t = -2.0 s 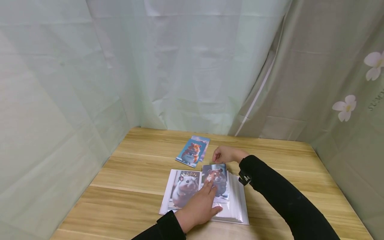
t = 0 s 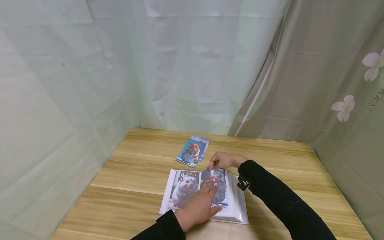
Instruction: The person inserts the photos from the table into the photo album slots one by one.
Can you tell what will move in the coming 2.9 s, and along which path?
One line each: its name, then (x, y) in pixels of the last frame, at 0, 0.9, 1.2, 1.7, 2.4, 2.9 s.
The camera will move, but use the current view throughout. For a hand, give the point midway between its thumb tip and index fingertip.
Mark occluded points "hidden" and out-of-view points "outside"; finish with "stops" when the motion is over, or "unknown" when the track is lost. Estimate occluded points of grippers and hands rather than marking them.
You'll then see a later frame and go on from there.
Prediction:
left hand: (213, 197) (213, 197) (213, 197) (213, 198) (220, 205) unknown

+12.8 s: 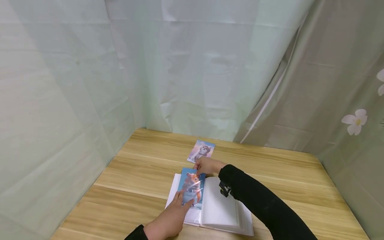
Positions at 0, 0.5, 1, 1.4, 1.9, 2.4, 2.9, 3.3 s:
blue hamster photo: (191, 187) (192, 187) (192, 188) (191, 192) (190, 196) stops
left hand: (180, 211) (180, 211) (180, 211) (184, 210) (188, 213) stops

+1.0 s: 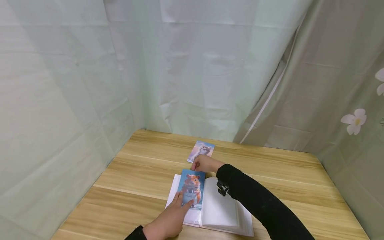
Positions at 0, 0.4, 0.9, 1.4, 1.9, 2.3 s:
blue hamster photo: (191, 189) (191, 193) (190, 196) stops
left hand: (180, 211) (184, 211) (188, 214) stops
right hand: (188, 172) (187, 174) (187, 177) stops

